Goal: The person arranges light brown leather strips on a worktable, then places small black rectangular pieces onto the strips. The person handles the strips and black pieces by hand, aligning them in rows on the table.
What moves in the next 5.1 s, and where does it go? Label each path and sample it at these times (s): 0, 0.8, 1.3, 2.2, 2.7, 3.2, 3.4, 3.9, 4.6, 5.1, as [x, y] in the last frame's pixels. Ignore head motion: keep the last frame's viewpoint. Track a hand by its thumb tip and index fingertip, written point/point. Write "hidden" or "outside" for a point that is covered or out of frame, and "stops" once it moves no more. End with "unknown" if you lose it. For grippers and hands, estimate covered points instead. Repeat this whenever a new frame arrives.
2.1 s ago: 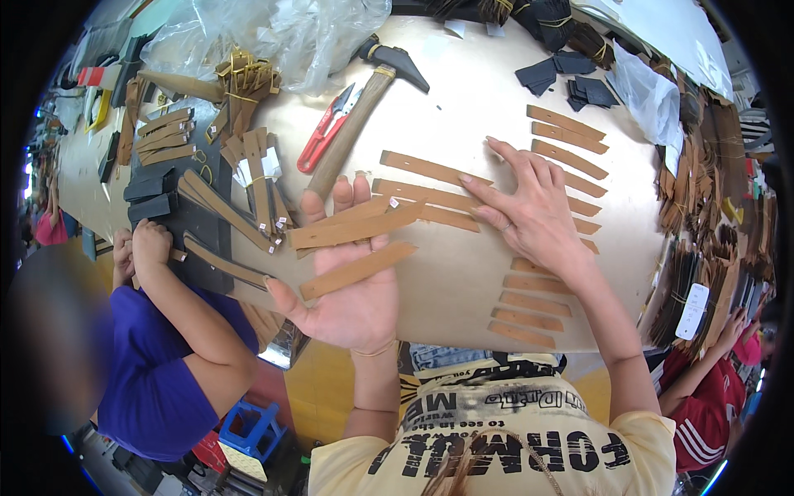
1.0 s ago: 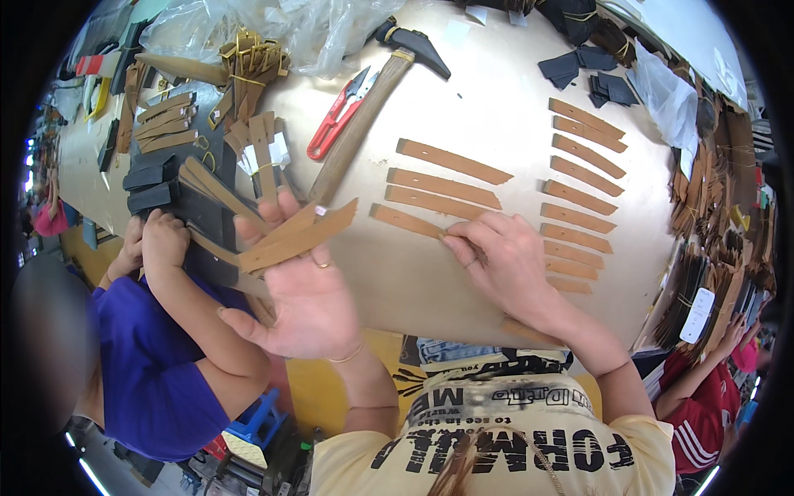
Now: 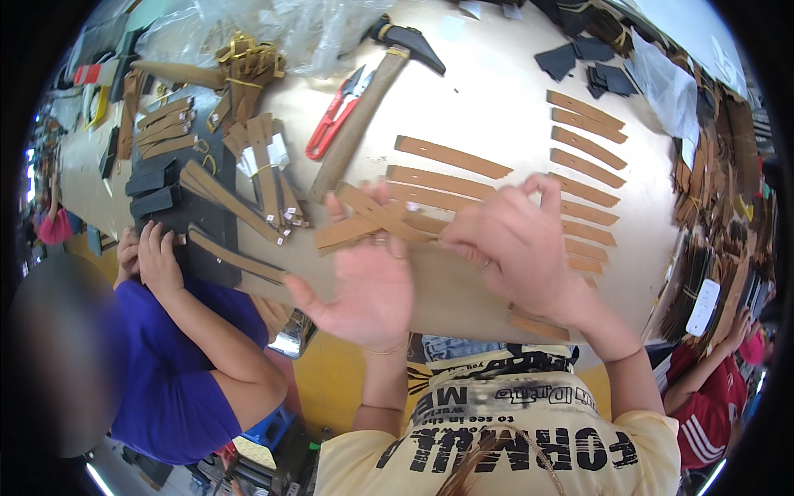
light brown leather strip: [391, 219] [448, 135] [455, 133] stops
light brown leather strip: [360, 227] [365, 213] [358, 210] [448, 118] [448, 105] [461, 106] stops
light brown leather strip: hidden [370, 219] [361, 219] [382, 222] [402, 221] [414, 287] [424, 290] [447, 297] [440, 304] [499, 237]
left hand: [275, 281]/[325, 192] [271, 271]/[327, 175] [266, 270]/[319, 173] [343, 216]/[367, 170] [366, 214]/[403, 164] [391, 271]/[394, 236] [395, 264]/[383, 238] [400, 271]/[400, 256] [393, 285]/[393, 259] [399, 182]/[393, 164]
right hand: [453, 237]/[461, 228] [485, 132]/[491, 138] [487, 78]/[485, 51] [470, 127]/[480, 119] [483, 126]/[482, 111] [448, 300]/[443, 284] [459, 286]/[455, 273] [474, 297]/[475, 281] [469, 280]/[475, 264] [507, 201]/[507, 196]

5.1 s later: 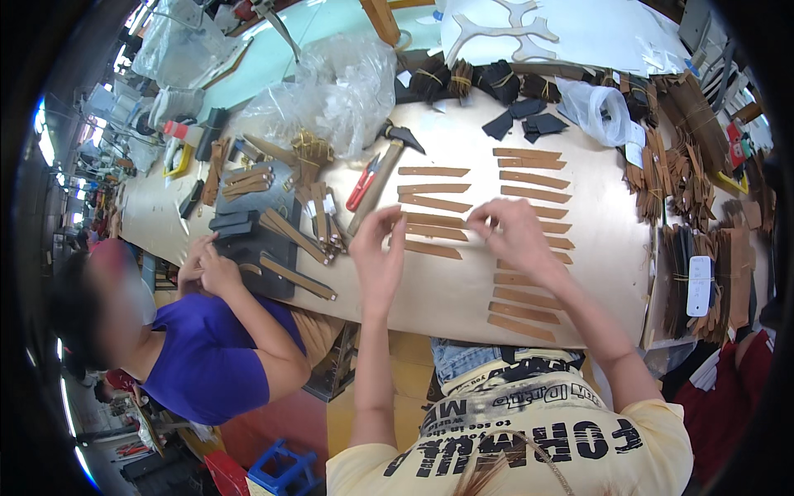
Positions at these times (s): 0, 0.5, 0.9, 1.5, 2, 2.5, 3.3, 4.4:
light brown leather strip: [434, 219] [445, 157] [439, 153] [466, 141] stops
small translucent plastic bag: [597, 112] [597, 112] [597, 112] [597, 112] [597, 112] [597, 112] [583, 111] [575, 108]
left hand: [401, 221]/[397, 211] [416, 157]/[413, 152] [405, 147]/[403, 146] [449, 140]/[449, 133] [504, 252]/[491, 205] [489, 237]/[484, 202] [586, 145]/[586, 126] [558, 106]/[561, 94]
right hand: [472, 226]/[474, 224] [472, 162]/[471, 164] [465, 157]/[466, 157] [627, 198]/[626, 193] [608, 226]/[609, 223] [616, 160]/[616, 156] [580, 126]/[584, 117] [571, 107]/[571, 106]

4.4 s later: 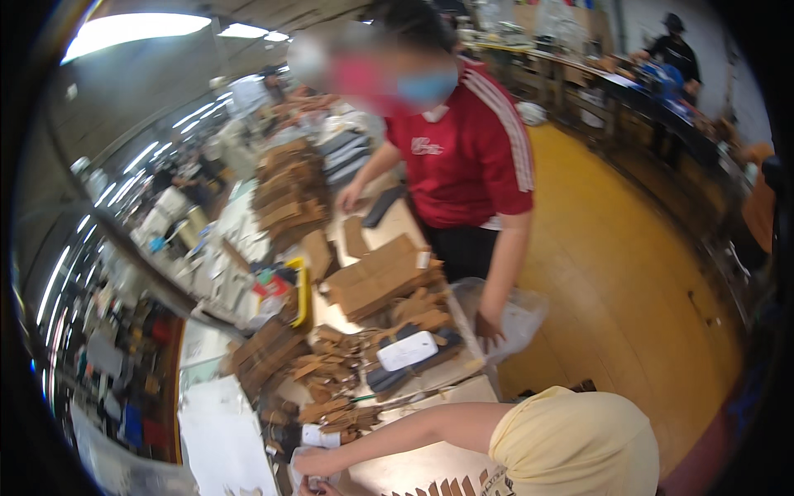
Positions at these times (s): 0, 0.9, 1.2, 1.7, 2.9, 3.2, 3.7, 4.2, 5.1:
small translucent plastic bag: [310, 469] [311, 480] [306, 482] [293, 478] [302, 469] stops
small black rectangular piece: hidden hidden hidden hidden [393, 469] [413, 480] [430, 492] [427, 485] [432, 484]
small black rectangular piece: hidden [312, 460] [369, 465] [378, 477] stops
left hand: [314, 480]/[302, 476] [319, 492]/[297, 488] [314, 495]/[288, 491] [299, 494]/[272, 489] [408, 475]/[403, 471] [430, 490]/[413, 490] outside outside [450, 495]/[440, 493]
right hand: [311, 471]/[310, 469] [315, 458]/[321, 456] [382, 464]/[381, 457] [382, 461]/[370, 454] [394, 467]/[376, 467] [419, 477]/[399, 477] [440, 491]/[429, 488] [432, 488]/[433, 488] [438, 484]/[436, 484]

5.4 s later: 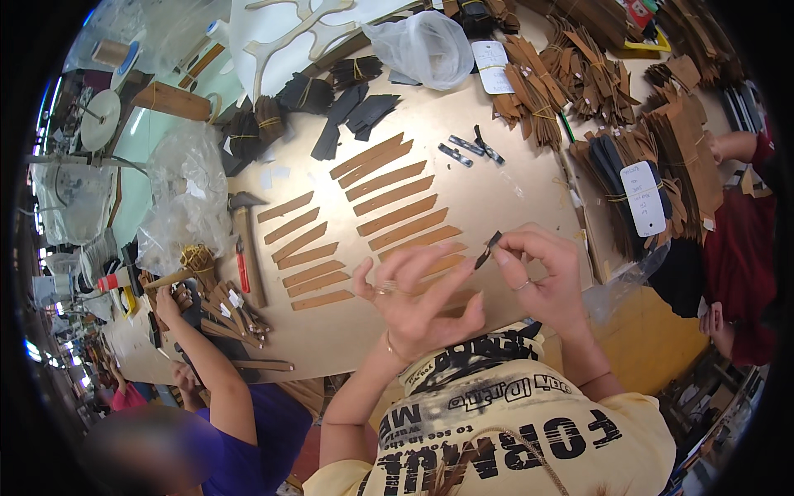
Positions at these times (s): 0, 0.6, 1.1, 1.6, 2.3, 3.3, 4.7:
small black rectangular piece: [488, 250] [481, 252] [468, 250] [474, 247] hidden hidden hidden
small narrow black piece: hidden hidden hidden hidden [665, 265] [468, 105] [468, 105]
small black rectangular piece: [465, 145] [465, 145] [465, 145] [465, 145] [465, 145] [465, 145] [496, 189]
left hand: [473, 275]/[474, 259] [465, 264]/[473, 253] [457, 265]/[459, 256] [463, 260]/[463, 255] [429, 261]/[434, 252] [421, 245]/[419, 230] [440, 251]/[445, 234]
right hand: [498, 257]/[498, 252] [488, 268]/[487, 257] [483, 263]/[482, 250] [484, 257]/[484, 247] [665, 273]/[660, 266] [491, 108]/[504, 105] [497, 220]/[492, 191]

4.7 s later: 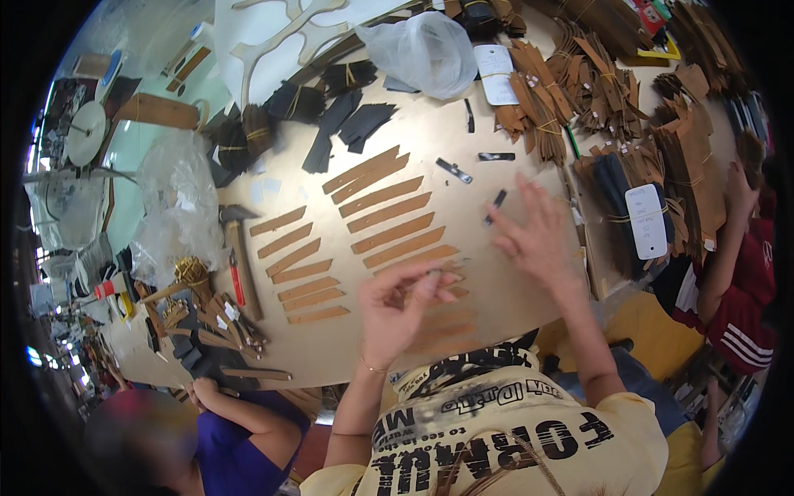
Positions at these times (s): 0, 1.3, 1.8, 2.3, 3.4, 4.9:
small black rectangular piece: hidden [344, 184] [346, 244] [335, 205] [348, 180] [351, 176]
left hand: [436, 277]/[442, 259] [335, 190]/[325, 181] [336, 257]/[322, 253] [335, 224]/[324, 207] [339, 183]/[337, 184] [331, 202]/[334, 180]
right hand: [495, 236]/[491, 207] [364, 175]/[362, 157] [395, 266]/[378, 270] [364, 208]/[357, 196] [364, 178]/[367, 165] [407, 173]/[394, 153]

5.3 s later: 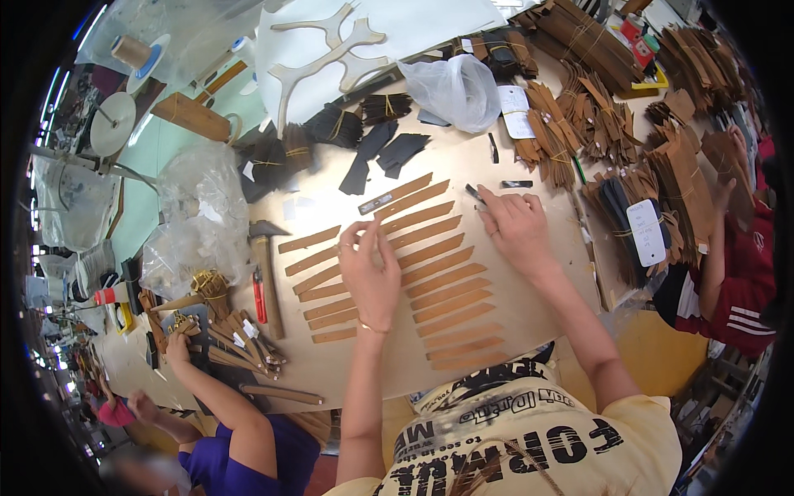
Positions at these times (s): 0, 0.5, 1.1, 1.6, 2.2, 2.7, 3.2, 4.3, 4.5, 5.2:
small black rectangular piece: [476, 195] [478, 223] [485, 217] [503, 233] [501, 229] [494, 243] [435, 222] [422, 234] [408, 239] [395, 213]
left hand: [381, 238]/[378, 215] [457, 241]/[455, 225] [480, 238]/[479, 225] [487, 249]/[490, 232] [488, 249]/[491, 230] [481, 245]/[484, 239] [429, 230]/[434, 228] [409, 253]/[407, 233] [402, 254]/[383, 227] [389, 220]/[385, 215]
right hand: [487, 214]/[484, 190] [498, 228]/[503, 192] [498, 247]/[502, 230] [502, 249]/[500, 245] [500, 245]/[498, 240] [505, 253]/[506, 248] [522, 224]/[535, 228] [444, 240]/[438, 227] [420, 239]/[416, 240] [415, 214]/[418, 207]

